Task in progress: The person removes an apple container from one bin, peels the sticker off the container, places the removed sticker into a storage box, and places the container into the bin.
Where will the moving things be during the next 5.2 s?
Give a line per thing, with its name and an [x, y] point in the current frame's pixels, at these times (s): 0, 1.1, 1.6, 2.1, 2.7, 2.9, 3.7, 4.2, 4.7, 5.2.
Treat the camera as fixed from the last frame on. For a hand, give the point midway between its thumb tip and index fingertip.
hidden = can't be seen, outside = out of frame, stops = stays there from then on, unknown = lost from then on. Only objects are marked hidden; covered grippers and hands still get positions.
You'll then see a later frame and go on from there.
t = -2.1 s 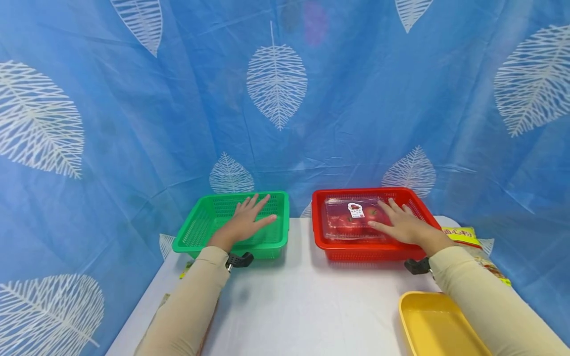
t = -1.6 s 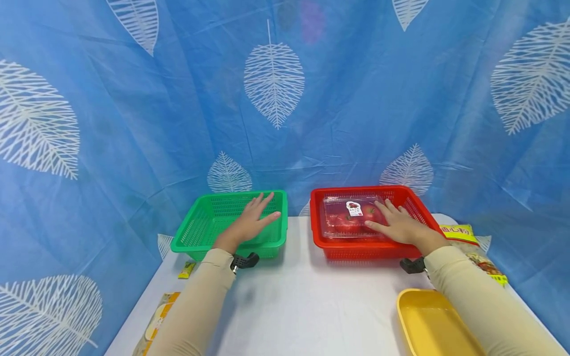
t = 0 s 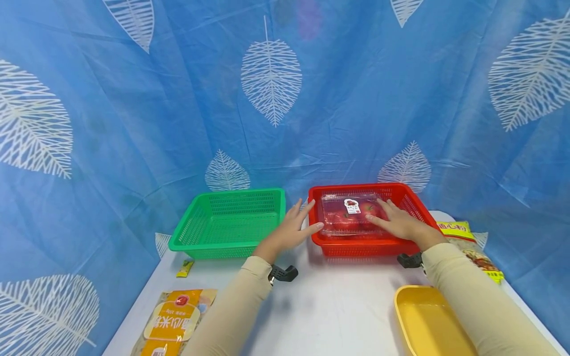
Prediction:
left hand: [321, 212] [326, 220] stops

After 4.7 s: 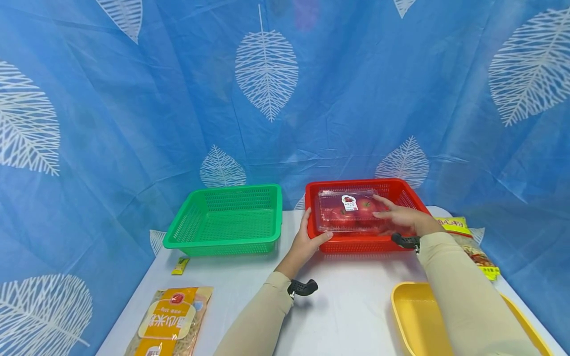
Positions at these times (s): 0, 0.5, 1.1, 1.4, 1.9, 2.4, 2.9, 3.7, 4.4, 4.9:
clear plastic container of apples: [348, 212] [349, 212] [351, 213] [353, 212] [354, 210] [354, 208] [357, 208] [357, 204] [351, 201] [351, 201]
right hand: [376, 207] [377, 207] [380, 208] [382, 206] [384, 205] [385, 203] [386, 203] [387, 199] [382, 196] [383, 195]

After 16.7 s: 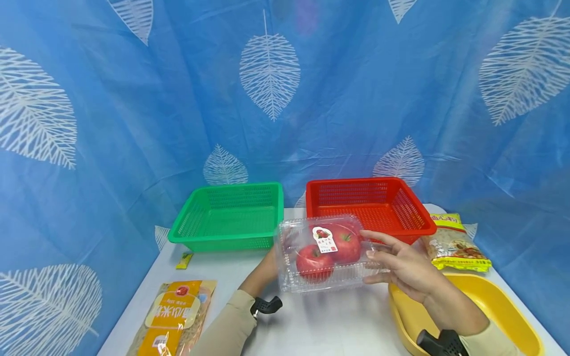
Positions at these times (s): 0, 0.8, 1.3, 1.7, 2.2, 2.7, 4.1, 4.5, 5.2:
clear plastic container of apples: [323, 253] [324, 255] [323, 258] [322, 261] [316, 263] [314, 266] [309, 275] [308, 277] [306, 279]
left hand: [296, 240] [286, 243] [275, 244] [273, 244] [276, 251] [276, 255] [273, 265] stops
right hand: [366, 242] [368, 245] [366, 247] [364, 250] [359, 255] [355, 259] [349, 269] [346, 273] [344, 274]

